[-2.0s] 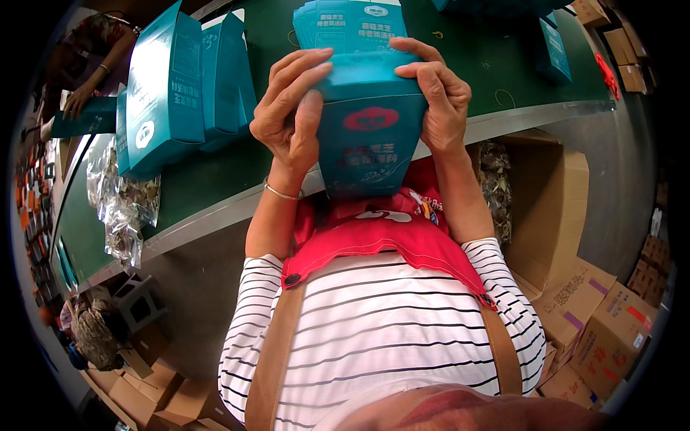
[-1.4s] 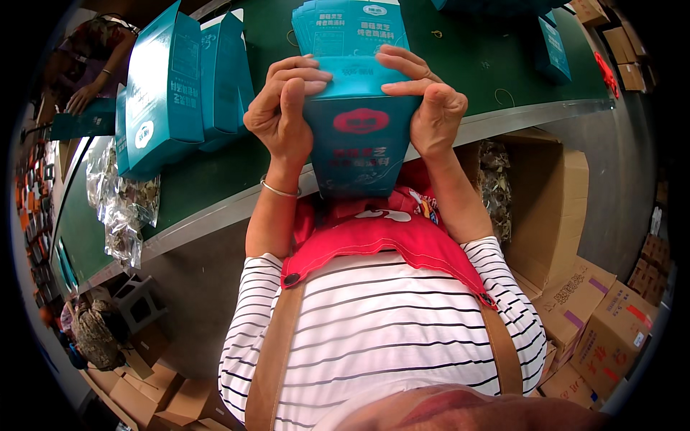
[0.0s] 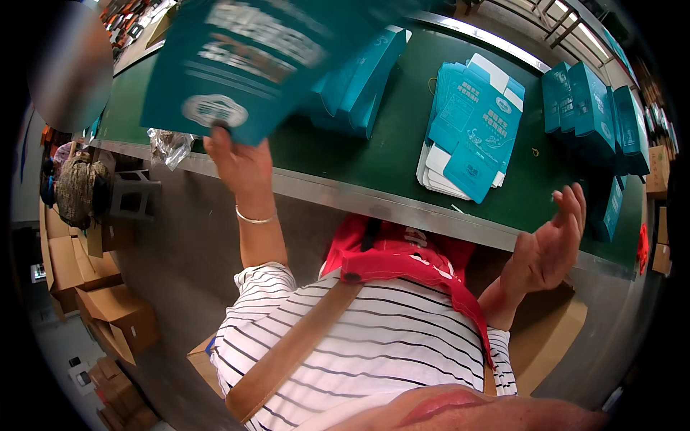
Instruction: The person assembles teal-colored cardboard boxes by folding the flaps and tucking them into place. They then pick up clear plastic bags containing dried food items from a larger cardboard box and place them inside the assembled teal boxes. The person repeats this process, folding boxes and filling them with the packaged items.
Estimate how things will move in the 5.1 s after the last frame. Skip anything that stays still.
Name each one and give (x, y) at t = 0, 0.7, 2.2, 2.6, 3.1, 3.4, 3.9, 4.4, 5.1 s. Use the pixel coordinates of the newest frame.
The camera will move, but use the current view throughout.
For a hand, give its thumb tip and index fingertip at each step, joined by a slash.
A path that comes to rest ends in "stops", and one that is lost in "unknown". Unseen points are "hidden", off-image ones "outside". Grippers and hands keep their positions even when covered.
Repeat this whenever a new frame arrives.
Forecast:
teal cardboard box: (253, 54) (245, 36) (267, 37) stops
teal cardboard box: (482, 129) (482, 129) (469, 138) (485, 165) (486, 186) (491, 169) (498, 167) (476, 168) (480, 162)
left hand: (207, 133)/(213, 103) (198, 85)/(216, 85) (431, 119)/(435, 115) (453, 151)/(457, 145) (458, 170)/(461, 160) (468, 194)/(483, 129) (456, 161)/(458, 156) (448, 158)/(455, 152) (451, 179)/(453, 164)
right hand: (521, 231)/(573, 210) (494, 201)/(510, 181) (498, 183)/(514, 166) (527, 161)/(540, 146) (509, 201)/(515, 165) (518, 183)/(523, 157) (551, 158)/(572, 149) (535, 169)/(528, 156) (513, 176)/(563, 158)

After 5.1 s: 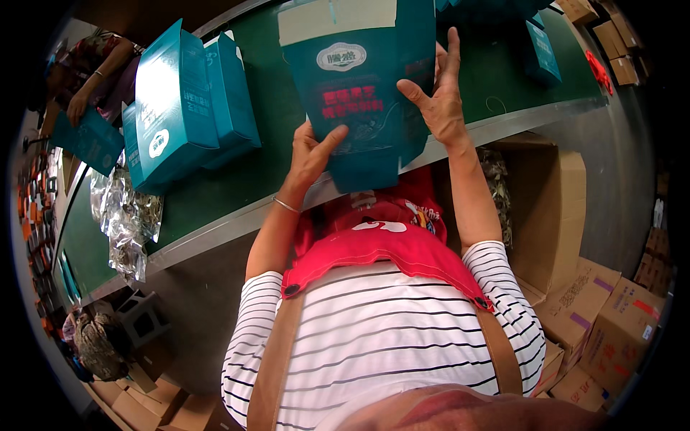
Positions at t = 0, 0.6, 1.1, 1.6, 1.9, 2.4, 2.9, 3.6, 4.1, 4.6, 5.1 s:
teal cardboard box: (358, 97) (353, 118) (366, 130) (360, 130) (359, 132) (358, 134) (356, 135) (382, 138) (62, 224) (112, 157) (119, 148)
left hand: (347, 130)/(343, 115) (329, 118)/(292, 54) (312, 101)/(315, 90) (314, 101)/(307, 76) (311, 98)/(312, 78) (310, 101)/(320, 90) (305, 99)/(318, 101) (355, 175)/(351, 89) (100, 229)/(99, 222) (119, 182)/(126, 183) (222, 196)/(218, 198)
right hand: (396, 87)/(443, 33) (376, 115)/(392, 48) (401, 94)/(416, 81) (393, 105)/(387, 82) (394, 100)/(385, 88) (407, 103)/(391, 94) (423, 123)/(382, 108) (425, 215)/(405, 157) (459, 127)/(446, 103) (418, 122)/(408, 108) (409, 111)/(417, 87)

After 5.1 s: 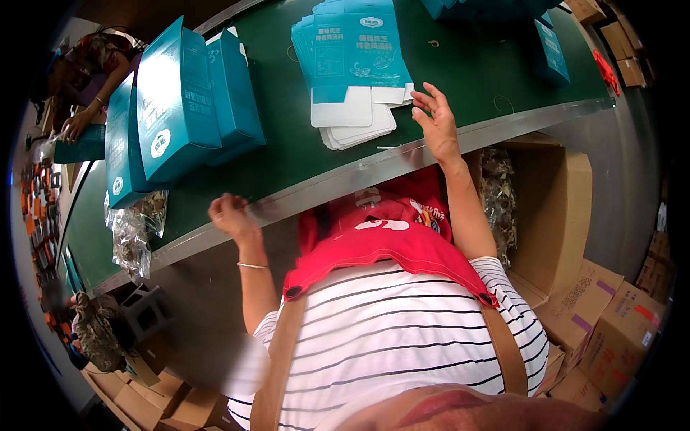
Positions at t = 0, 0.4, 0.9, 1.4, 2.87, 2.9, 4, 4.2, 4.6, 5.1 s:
teal cardboard box: (358, 62) (354, 57) (339, 66) (479, 48) (385, 131) (384, 130) (385, 141) (383, 136) (359, 83) (379, 95)
left hand: (225, 194)/(221, 196) (314, 110)/(296, 94) (292, 99)/(289, 87) (397, 154)/(382, 59) (340, 141)/(347, 128) (341, 141)/(348, 128) (387, 183)/(389, 115) (353, 151)/(376, 117) (315, 98)/(324, 93) (338, 113)/(341, 108)
right hand: (414, 109)/(423, 84) (393, 93)/(407, 68) (394, 116)/(386, 72) (433, 87)/(424, 67) (458, 133)/(454, 121) (458, 135)/(451, 123) (455, 166)/(407, 139) (521, 114)/(438, 95) (465, 77)/(444, 56) (437, 70)/(422, 61)

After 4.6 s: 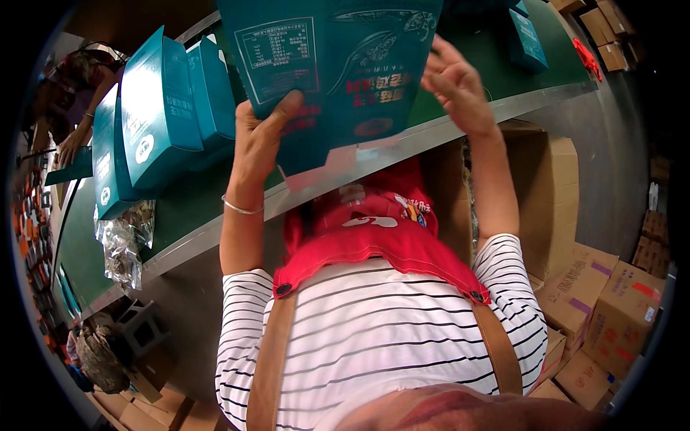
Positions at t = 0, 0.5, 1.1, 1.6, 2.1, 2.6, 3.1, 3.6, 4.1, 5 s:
teal cardboard box: (334, 75) (357, 89) (336, 103) (338, 115) (332, 122) (328, 129) (340, 134) (372, 139) (386, 156) (406, 174)
left hand: (294, 94)/(302, 89) (319, 110)/(321, 105) (313, 99)/(250, 63) (324, 103)/(292, 54) (287, 100)/(299, 85) (280, 95)/(275, 61) (290, 111)/(290, 94) (360, 199)/(304, 109) (373, 213)/(335, 123) (389, 222)/(364, 128)
right hand: (438, 65)/(418, 48) (412, 62)/(398, 55) (366, 150)/(356, 129) (375, 73)/(359, 64) (387, 57)/(369, 49) (360, 72)/(354, 40) (365, 81)/(356, 68) (416, 86)/(393, 82) (442, 103)/(418, 96) (450, 128)/(439, 120)

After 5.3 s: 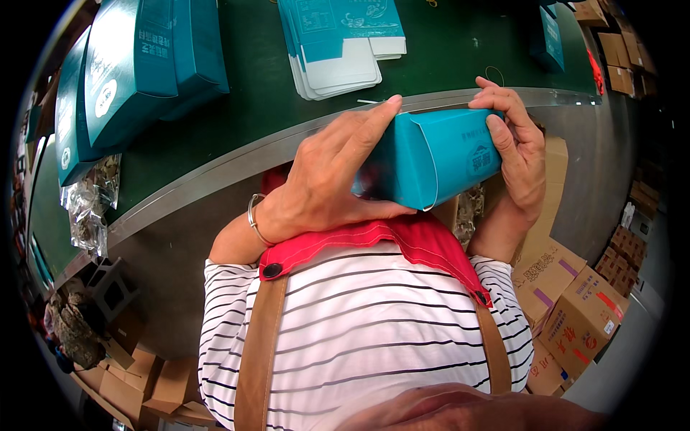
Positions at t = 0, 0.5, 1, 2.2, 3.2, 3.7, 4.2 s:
teal cardboard box: (433, 157) (432, 160) (428, 171) (431, 169) (436, 164) (421, 154) (351, 55)
left hand: (401, 205)/(405, 99) (402, 206)/(413, 107) (393, 213)/(401, 123) (395, 214)/(404, 116) (388, 211)/(406, 135) (384, 196)/(392, 121) (273, 61)/(247, 6)
right hand: (489, 119)/(476, 107) (486, 117)/(475, 111) (480, 130)/(458, 121) (465, 129)/(461, 120) (481, 115)/(473, 105) (464, 94)/(449, 75) (411, 119)/(421, 47)

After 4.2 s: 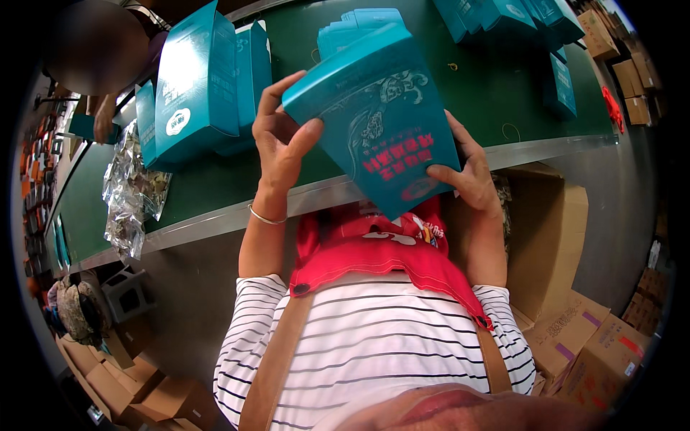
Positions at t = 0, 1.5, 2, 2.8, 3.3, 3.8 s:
teal cardboard box: (377, 121) (108, 220) (129, 198) (146, 180) (146, 180) hidden
left hand: (321, 122)/(301, 73) (139, 256)/(145, 229) (149, 230)/(155, 219) (165, 203)/(162, 209) (418, 168)/(432, 148) (480, 132)/(496, 107)
right hand: (427, 174)/(437, 111) (462, 142)/(471, 112) (448, 158)/(451, 133) (505, 203)/(531, 202) (447, 269)/(450, 274) (447, 277)/(458, 286)

